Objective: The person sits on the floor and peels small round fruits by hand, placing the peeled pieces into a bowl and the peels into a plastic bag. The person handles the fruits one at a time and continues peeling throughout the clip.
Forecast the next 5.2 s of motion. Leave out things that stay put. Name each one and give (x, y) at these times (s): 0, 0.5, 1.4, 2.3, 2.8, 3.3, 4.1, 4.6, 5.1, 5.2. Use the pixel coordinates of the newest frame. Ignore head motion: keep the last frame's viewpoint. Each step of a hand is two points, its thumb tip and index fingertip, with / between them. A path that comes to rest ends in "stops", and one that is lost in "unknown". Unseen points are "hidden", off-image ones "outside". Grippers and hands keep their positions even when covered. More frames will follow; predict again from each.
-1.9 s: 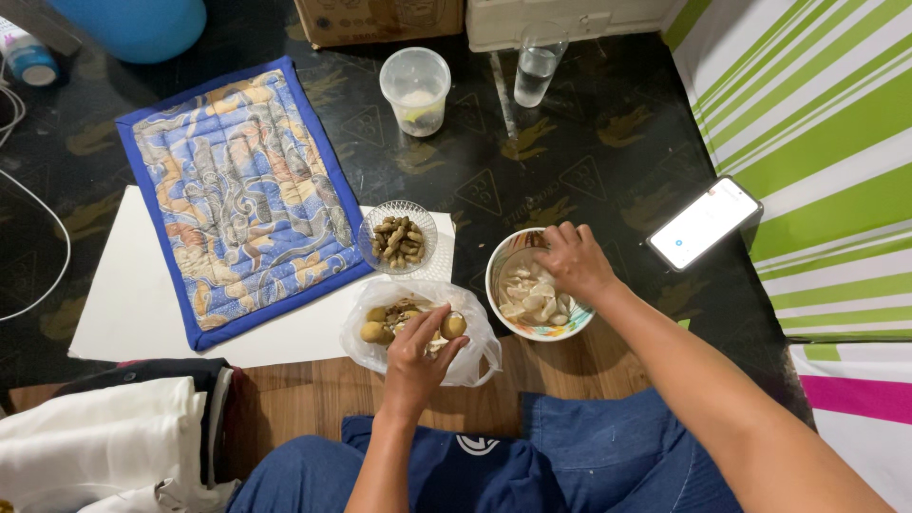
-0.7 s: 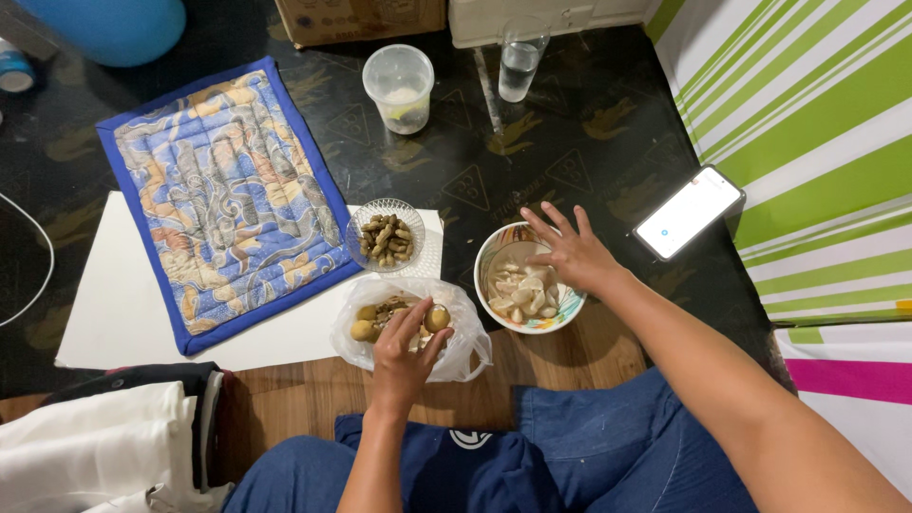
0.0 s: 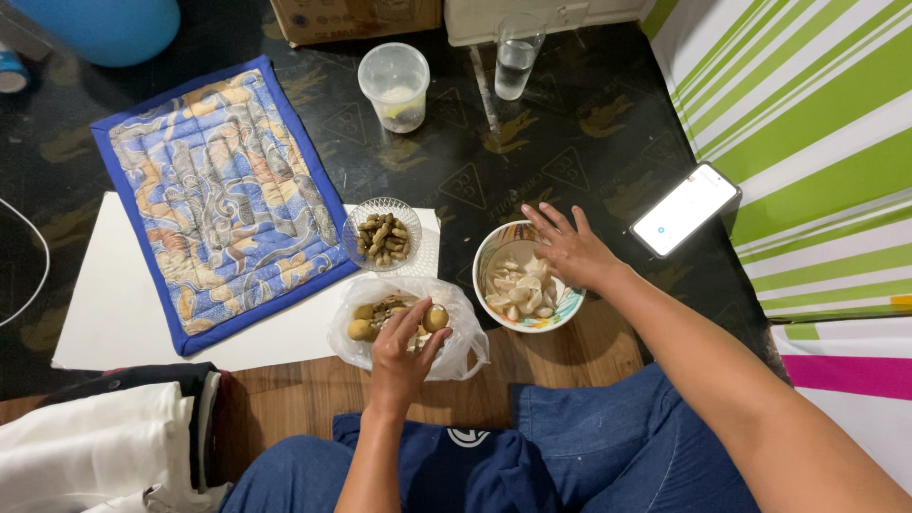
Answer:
small round yellowish fruit: (436, 318) (436, 317) (437, 321) (440, 340) (437, 349) (435, 343) stops
left hand: (448, 331)/(427, 298) (448, 330)/(427, 298) (453, 335)/(419, 294) (373, 347)/(379, 336) (417, 345)/(415, 328) (410, 346)/(416, 341) (423, 345)/(422, 334) (414, 339)/(413, 331) (403, 328)/(410, 328) (400, 327)/(408, 329)
right hand: (550, 270)/(541, 255) (546, 297)/(549, 285) (509, 303)/(512, 298) (448, 341)/(434, 322) (448, 326)/(431, 325) (445, 323)/(428, 325) (440, 330)/(434, 320) (438, 335)/(431, 319) (452, 342)/(438, 320) (455, 346)/(438, 324)

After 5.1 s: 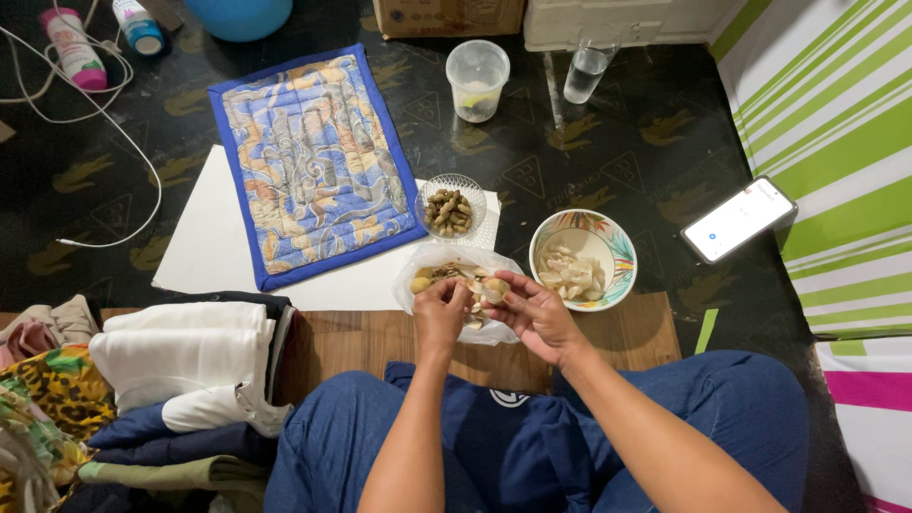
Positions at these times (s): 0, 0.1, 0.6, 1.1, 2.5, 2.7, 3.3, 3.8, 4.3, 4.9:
small round yellowish fruit: (492, 291) (495, 292) (515, 291) (506, 284) (496, 282) (502, 278) (496, 285) (489, 288) (500, 289) (506, 284)
left hand: (463, 281)/(468, 282) (461, 279)/(466, 283) (436, 278)/(440, 283) (487, 287)/(489, 278) (478, 284)/(480, 278) (489, 288)/(487, 277) (483, 289)/(481, 284) (476, 288)/(480, 296) (452, 281)/(452, 278) (472, 285)/(472, 272)
right hand: (509, 294)/(497, 276) (512, 297)/(497, 278) (532, 283)/(509, 274) (517, 293)/(506, 269) (505, 288)/(501, 269) (511, 284)/(506, 267) (509, 283)/(499, 274) (502, 286)/(488, 279) (517, 288)/(492, 277) (528, 283)/(513, 269)

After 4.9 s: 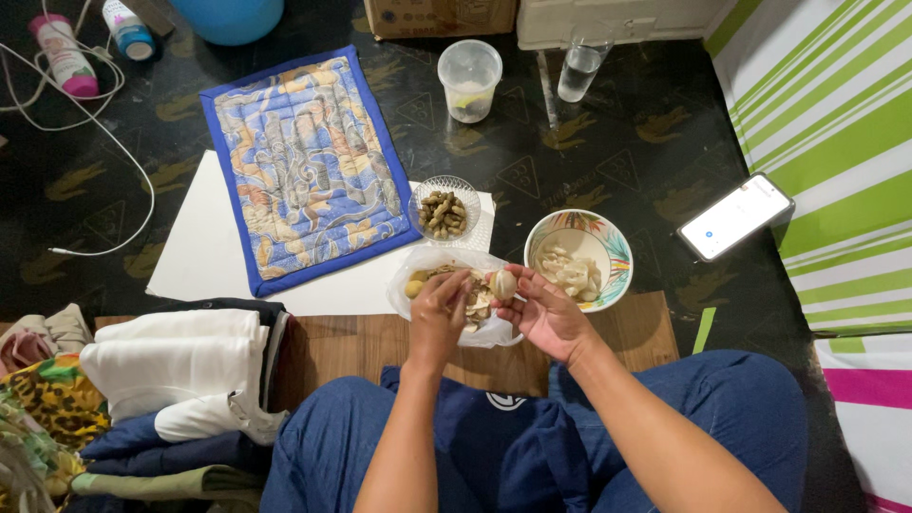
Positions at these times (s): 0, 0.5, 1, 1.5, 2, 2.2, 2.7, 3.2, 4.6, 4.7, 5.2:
left hand: (467, 287)/(467, 274) (489, 292)/(485, 279) (484, 290)/(483, 279) (483, 291)/(483, 280) (482, 293)/(479, 286) (481, 299)/(482, 296) (475, 299)/(478, 298) (450, 286)/(446, 288) (477, 284)/(477, 278) (475, 284)/(476, 278) (438, 274)/(435, 273)
right hand: (524, 284)/(509, 270) (512, 278)/(506, 258) (502, 283)/(503, 263) (503, 281)/(502, 264) (500, 281)/(496, 266) (506, 275)/(486, 276) (504, 286)/(493, 265) (512, 294)/(494, 275) (500, 293)/(486, 281) (500, 292)/(486, 280) (511, 283)/(498, 265)

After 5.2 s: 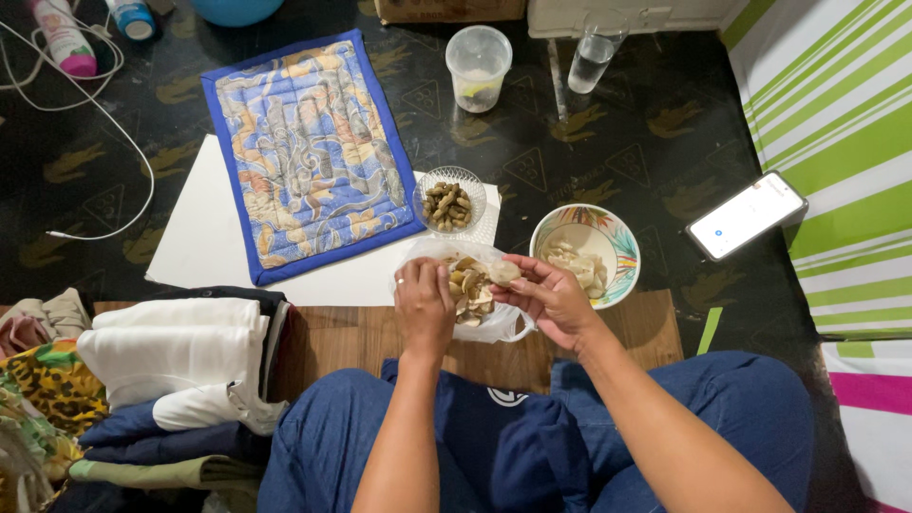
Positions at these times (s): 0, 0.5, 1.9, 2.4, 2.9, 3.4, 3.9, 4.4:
left hand: (443, 268)/(440, 267) (469, 279)/(469, 273) (488, 277)/(487, 264) (485, 284)/(483, 276) (483, 291)/(483, 286) (489, 283)/(487, 274) (481, 279)/(483, 280) (490, 285)/(488, 290)
right hand: (517, 279)/(504, 260) (514, 277)/(503, 260) (511, 267)/(507, 251) (504, 268)/(497, 256) (511, 275)/(497, 272) (497, 292)/(495, 259) (499, 297)/(496, 267) (506, 293)/(497, 275)

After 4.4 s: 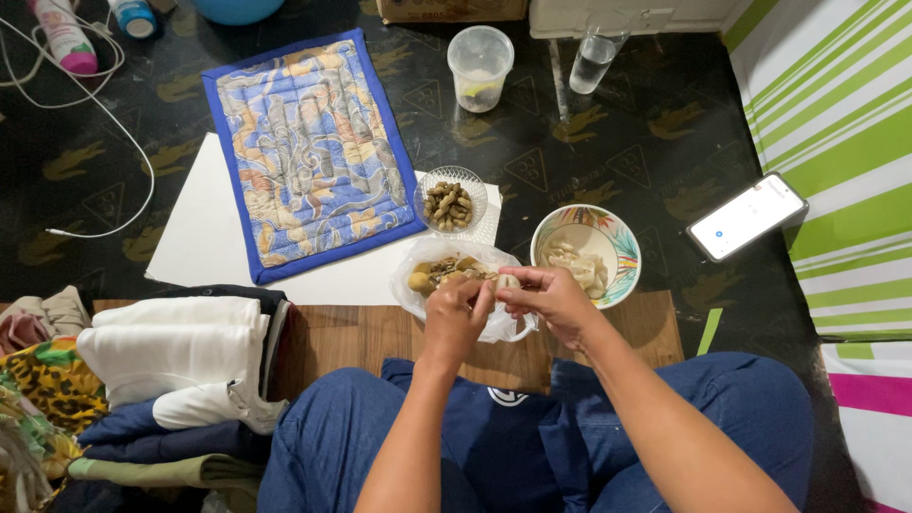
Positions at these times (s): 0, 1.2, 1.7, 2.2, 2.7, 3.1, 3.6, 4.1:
small round yellowish fruit: (506, 286) (517, 284) (523, 295) (524, 293) (522, 299) (530, 302) (538, 292) (594, 296)
left hand: (489, 285)/(487, 289) (483, 277)/(485, 291) (483, 277)/(482, 285) (504, 285)/(493, 277) (492, 283)/(492, 289) (491, 283)/(507, 294) (478, 283)/(485, 275) (486, 290)/(483, 270)
right hand: (506, 292)/(497, 275) (511, 296)/(504, 267) (524, 269)/(512, 271) (515, 288)/(511, 290) (513, 290)/(511, 296) (521, 290)/(513, 294) (530, 276)/(524, 278) (604, 284)/(584, 279)

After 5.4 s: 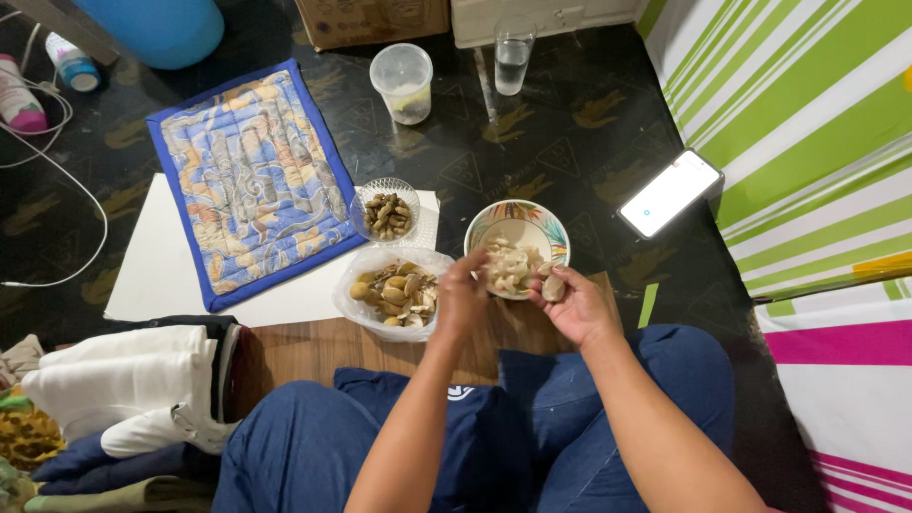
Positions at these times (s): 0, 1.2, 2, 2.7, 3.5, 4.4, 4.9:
small round yellowish fruit: (553, 286) (541, 284) (481, 310) (452, 300) (475, 296) (522, 281) (468, 298)
left hand: (487, 271)/(485, 249) (487, 252)/(484, 251) (418, 301)/(410, 277) (397, 290)/(383, 280) (445, 293)/(441, 274) (440, 284)/(450, 293) (454, 301)/(452, 294)
right hand: (560, 268)/(546, 267) (546, 267)/(536, 266) (471, 293)/(469, 295) (455, 271)/(436, 277) (481, 300)/(467, 265) (519, 292)/(519, 253) (462, 315)/(465, 263)

